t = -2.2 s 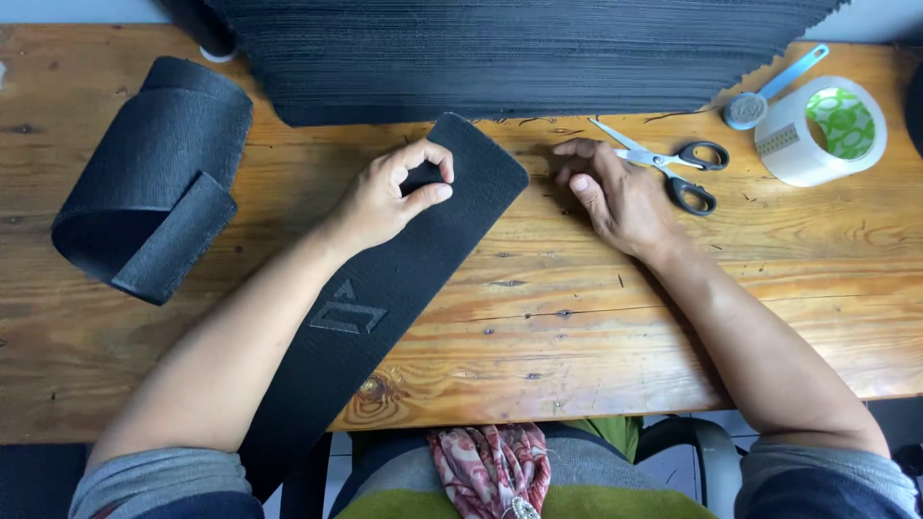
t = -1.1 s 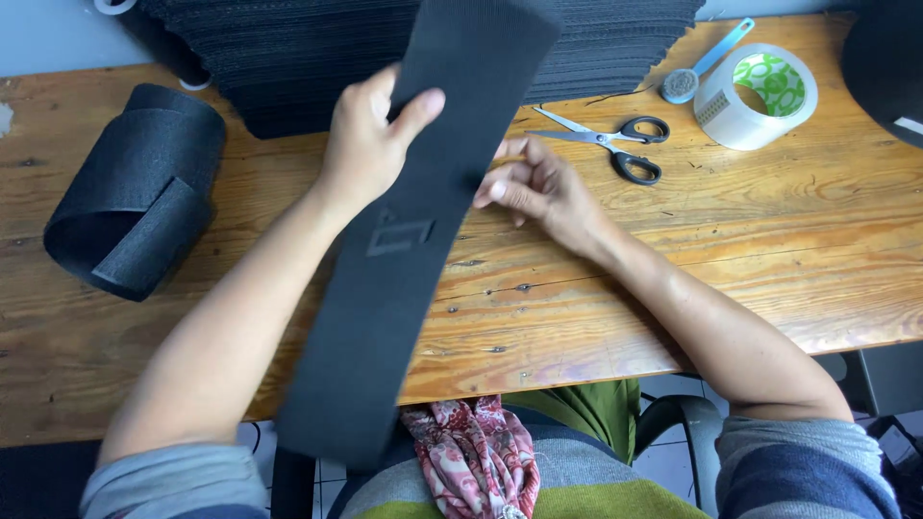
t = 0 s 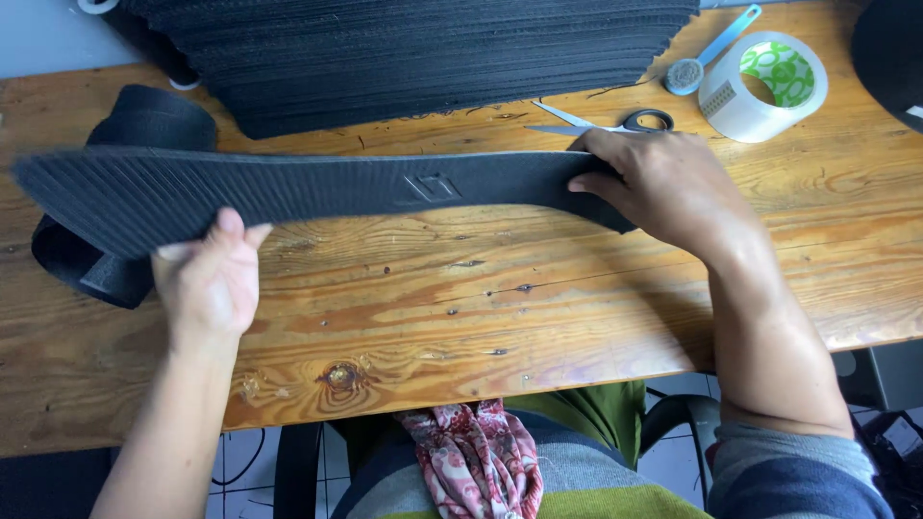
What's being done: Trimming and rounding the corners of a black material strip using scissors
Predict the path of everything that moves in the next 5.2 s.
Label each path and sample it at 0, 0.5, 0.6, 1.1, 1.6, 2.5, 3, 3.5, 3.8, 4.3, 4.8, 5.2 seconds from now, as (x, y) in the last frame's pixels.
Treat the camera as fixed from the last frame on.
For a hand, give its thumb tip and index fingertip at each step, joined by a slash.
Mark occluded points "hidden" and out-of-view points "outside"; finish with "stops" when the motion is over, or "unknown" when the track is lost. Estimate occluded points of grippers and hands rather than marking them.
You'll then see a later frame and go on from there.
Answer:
black strip with embossed logo: (368, 187) (408, 217) (409, 213) (390, 186) (374, 189) (393, 209) (459, 157) stops
loose roll of black material: (133, 180) (118, 194) (116, 191) (99, 186) (116, 180) stops
left hand: (236, 217)/(223, 225) (245, 255)/(226, 260) (242, 251)/(219, 273) (203, 242)/(181, 256) (171, 240)/(164, 264) (182, 276)/(164, 291) (252, 201)/(237, 215) (252, 205)/(241, 207) (251, 203)/(241, 205) (250, 204)/(240, 205) (246, 202)/(233, 212) (247, 203)/(233, 213)
right hand: (576, 183)/(593, 161) (583, 186)/(594, 173) (582, 187)/(597, 172) (606, 146)/(627, 144) (597, 153)/(617, 152) (613, 158)/(648, 166) (686, 123)/(708, 127) stops

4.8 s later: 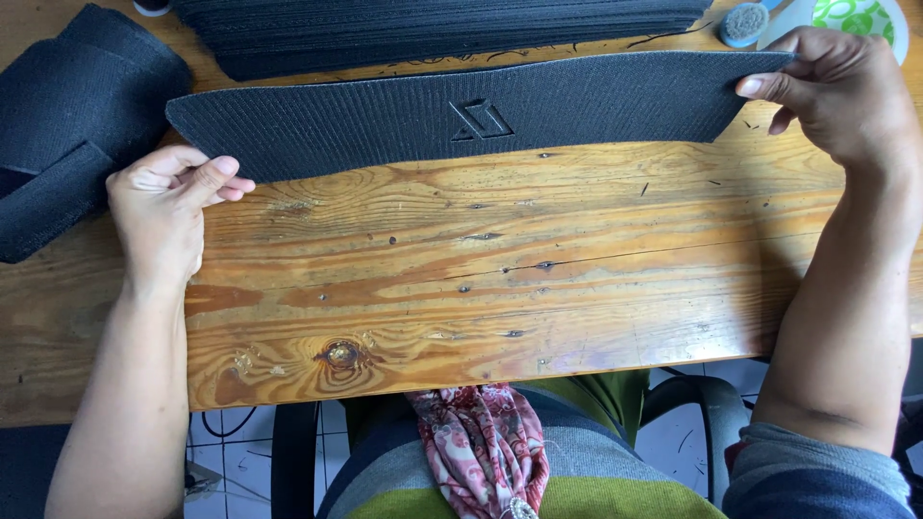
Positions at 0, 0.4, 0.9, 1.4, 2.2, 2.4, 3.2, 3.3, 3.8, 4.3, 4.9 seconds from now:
black strip with embossed logo: (479, 117) (480, 117) (479, 117) (482, 116) (478, 117) (477, 121) (415, 257) (406, 272) (391, 328) (378, 316) (372, 304)
left hand: (232, 158)/(217, 169) (232, 159)/(217, 171) (235, 159)/(224, 170) (236, 161)/(228, 172) (232, 159)/(228, 171) (233, 159)/(229, 168) (185, 370)/(170, 374) (166, 395)/(168, 371) (446, 230)/(459, 171) (477, 185)/(408, 183) (469, 159)/(402, 186)
right hand: (739, 83)/(763, 88) (739, 83)/(761, 86) (736, 83)/(760, 85) (739, 78)/(768, 79) (735, 74)/(757, 74) (736, 77)/(755, 72) (638, 158)/(709, 146) (624, 167)/(695, 151) (568, 199)/(584, 197) (515, 152)/(513, 138) (521, 172)/(530, 198)

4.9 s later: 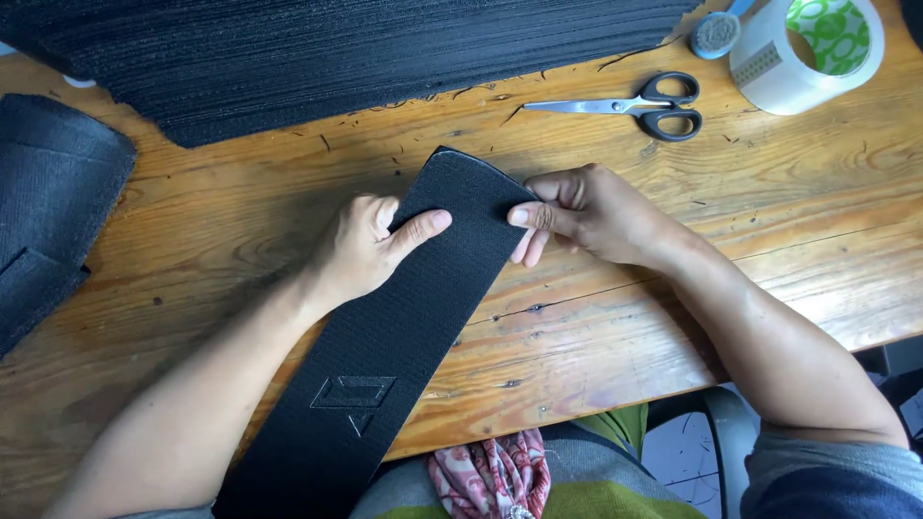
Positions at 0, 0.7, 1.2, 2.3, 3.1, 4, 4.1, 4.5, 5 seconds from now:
black strip with embossed logo: (361, 382) (364, 360) (367, 361) (365, 370) (359, 373) (353, 356) (353, 358) (352, 357) (337, 386)
black-handled scissors: (629, 105) (629, 105) (629, 105) (629, 105) (629, 107) (578, 127) (580, 135) (578, 135) (530, 145)
left hand: (446, 212)/(378, 248) (434, 200)/(359, 236) (436, 196)/(368, 239) (445, 201)/(377, 237) (431, 202)/(372, 226) (410, 184)/(358, 212) (410, 184)/(354, 212) (410, 186)/(355, 214) (392, 202)/(329, 245)
right hand: (502, 221)/(514, 245) (518, 197)/(520, 232) (525, 195)/(526, 230) (507, 194)/(512, 207) (656, 110)/(651, 92) (630, 140)/(625, 112) (627, 146)/(626, 115) (621, 155)/(619, 123) (534, 201)/(537, 178)

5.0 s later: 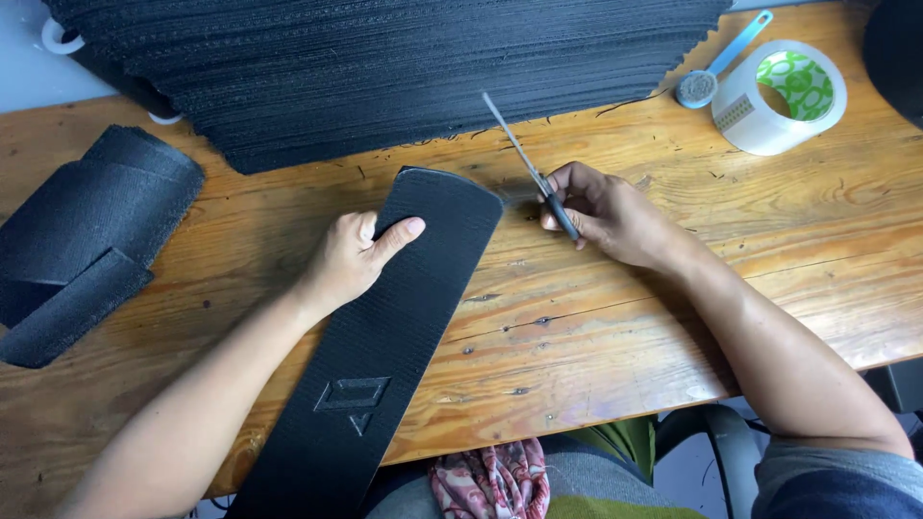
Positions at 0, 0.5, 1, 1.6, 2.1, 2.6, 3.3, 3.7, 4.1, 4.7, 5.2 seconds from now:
black strip with embossed logo: (361, 383) (348, 384) (350, 377) (350, 367) (349, 376) stops
black-handled scissors: (538, 179) (524, 197) (517, 216) (516, 215) (508, 219) (510, 213) (509, 206) (511, 211) (508, 213) (502, 222) (502, 220)
left hand: (417, 221)/(361, 257) (406, 222)/(353, 261) (392, 204)/(340, 246) (388, 208)/(347, 253) (388, 213)/(349, 254) (392, 210)/(360, 251) (390, 211)/(362, 246) (386, 210)/(356, 250) (386, 212)/(354, 253) (388, 214)/(355, 253) (387, 223)/(363, 252)
right hand: (540, 224)/(544, 206) (527, 240)/(535, 235) (520, 257)/(536, 250) (517, 257)/(538, 254) (509, 259)/(532, 255) (509, 261)/(530, 247) (513, 254)/(529, 242) (513, 253)/(530, 245) (510, 261)/(529, 242) (509, 269)/(529, 249) (509, 272)/(527, 249)

